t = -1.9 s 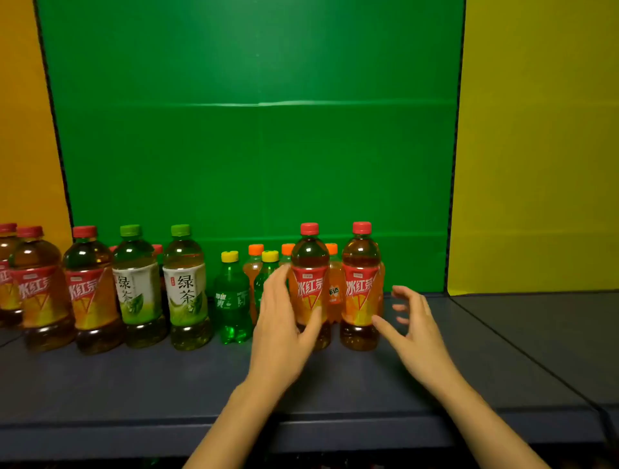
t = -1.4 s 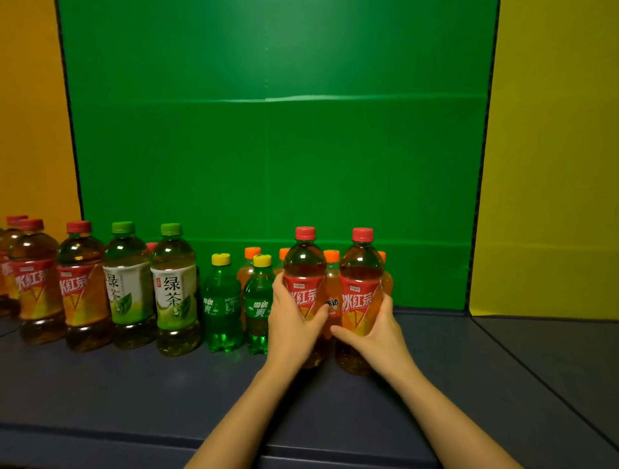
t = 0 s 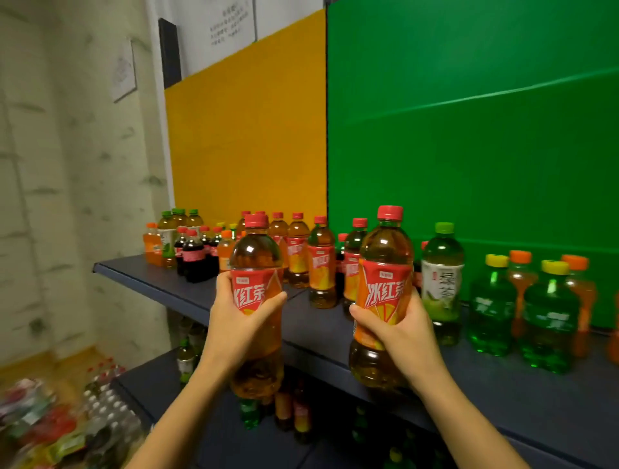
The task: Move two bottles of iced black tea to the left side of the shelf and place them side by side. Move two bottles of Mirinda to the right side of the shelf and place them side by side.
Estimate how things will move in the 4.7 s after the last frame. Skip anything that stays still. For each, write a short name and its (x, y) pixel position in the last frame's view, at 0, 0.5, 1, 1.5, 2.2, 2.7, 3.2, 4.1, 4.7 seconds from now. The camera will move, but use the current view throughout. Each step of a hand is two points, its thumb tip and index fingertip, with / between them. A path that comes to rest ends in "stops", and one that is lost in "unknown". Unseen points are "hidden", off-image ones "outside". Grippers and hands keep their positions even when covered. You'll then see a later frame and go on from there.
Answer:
iced black tea bottle: (256, 305) (156, 287) (200, 246) (239, 249) (256, 251) (251, 248) (239, 244) stops
iced black tea bottle: (383, 295) (271, 267) (277, 232) (281, 239) (283, 251) (274, 252) stops
orange Mirinda bottle: (226, 251) (226, 251) (226, 251) (226, 251) (226, 251) (226, 251) (226, 251) (224, 254) (212, 256)
left hand: (285, 293)/(255, 268) (184, 284)/(160, 259) (221, 244)/(205, 227) (260, 249)/(248, 232) (272, 261)/(266, 238) (268, 262)/(259, 236) (258, 256)/(248, 230) (228, 259)/(230, 245) (222, 260)/(217, 246)
right hand: (347, 311)/(375, 277) (243, 273)/(278, 250) (258, 236)/(287, 224) (266, 244)/(294, 233) (272, 256)/(295, 245) (260, 253)/(291, 247) (258, 249)/(270, 231) (232, 248)/(249, 231) (226, 256)/(252, 245)

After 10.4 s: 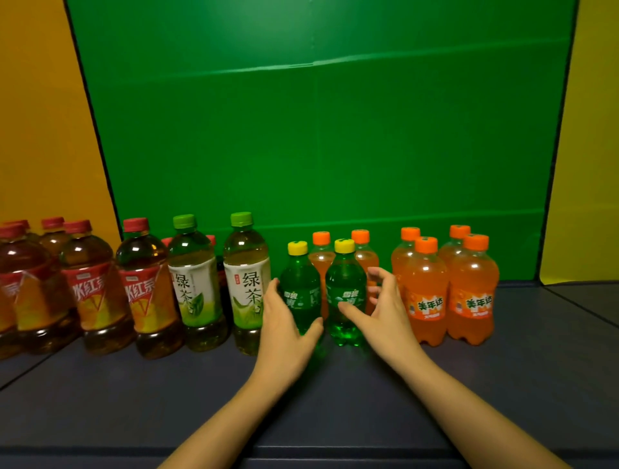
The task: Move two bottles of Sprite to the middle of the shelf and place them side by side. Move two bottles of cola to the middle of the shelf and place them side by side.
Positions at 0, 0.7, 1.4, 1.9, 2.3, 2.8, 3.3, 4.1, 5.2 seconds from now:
green Sprite bottle: (300, 290) (320, 306) (134, 327) outside outside outside outside outside outside
green Sprite bottle: (345, 292) (366, 304) (246, 309) outside outside outside outside outside outside
left hand: (322, 320)/(282, 274) (346, 334)/(312, 301) (166, 344)/(152, 299) outside outside outside outside outside outside
right hand: (337, 305)/(363, 267) (339, 327)/(367, 289) (200, 341)/(227, 278) outside outside outside outside outside outside

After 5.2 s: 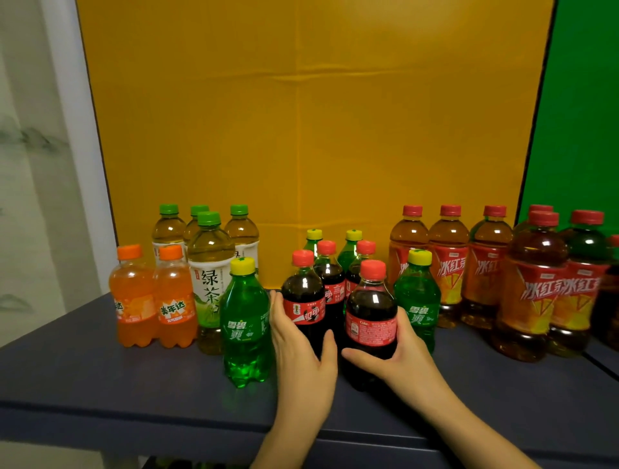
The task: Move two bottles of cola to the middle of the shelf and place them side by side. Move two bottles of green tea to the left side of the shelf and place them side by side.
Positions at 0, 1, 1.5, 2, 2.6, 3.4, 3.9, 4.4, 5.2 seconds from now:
small cola bottle: (304, 308) (347, 324) (584, 335) outside outside outside outside stops
small cola bottle: (371, 324) (424, 324) outside outside outside outside outside stops
left hand: (331, 329)/(283, 281) (374, 332)/(360, 303) outside/(614, 307) outside outside outside outside outside outside
right hand: (340, 353)/(364, 305) (400, 345)/(420, 301) outside outside outside outside outside outside outside

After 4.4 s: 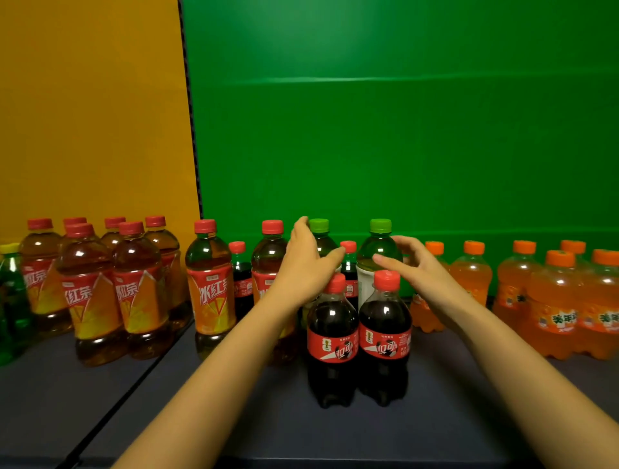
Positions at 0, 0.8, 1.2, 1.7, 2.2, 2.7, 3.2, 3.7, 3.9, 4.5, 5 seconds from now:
green tea bottle: (321, 261) (336, 269) (340, 191) (171, 107) outside hidden outside outside outside outside outside
green tea bottle: (378, 263) (382, 269) (408, 206) (339, 102) (45, 263) outside outside outside outside outside outside
left hand: (345, 244)/(308, 210) (363, 268)/(330, 226) (377, 173)/(334, 112) (201, 48)/outside outside unknown
right hand: (372, 258)/(380, 238) (356, 278)/(369, 254) (379, 197)/(401, 171) (295, 87)/(327, 58) outside/(29, 194) outside outside outside outside outside outside

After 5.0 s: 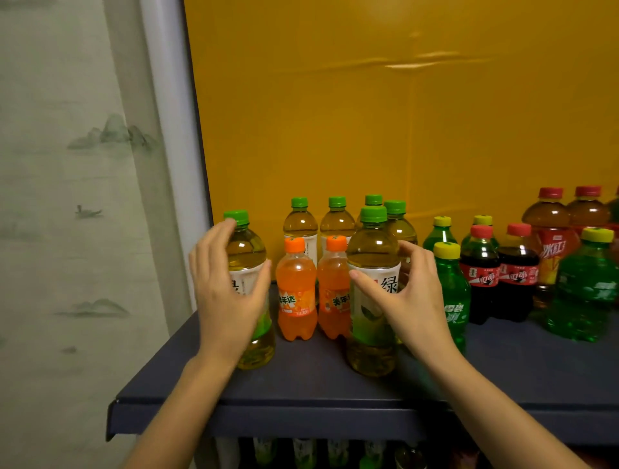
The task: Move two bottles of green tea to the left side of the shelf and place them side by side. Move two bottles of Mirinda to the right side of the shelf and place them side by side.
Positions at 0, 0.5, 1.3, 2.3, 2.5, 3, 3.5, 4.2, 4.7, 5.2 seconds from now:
orange Mirinda bottle: (296, 288) (299, 279) (291, 314) (154, 318) (178, 322) (259, 337) (605, 440) outside outside outside
orange Mirinda bottle: (335, 287) (335, 287) (335, 287) (335, 274) (304, 284) (391, 364) outside outside hidden outside
left hand: (269, 258)/(235, 219) (312, 278)/(272, 245) (314, 317)/(267, 272) (118, 337)/(144, 268) unknown
right hand: (350, 273)/(393, 233) (313, 273)/(315, 222) (305, 219)/(323, 201) (309, 283)/(355, 246) (275, 287)/(318, 246) (336, 359)/(402, 289) outside unknown

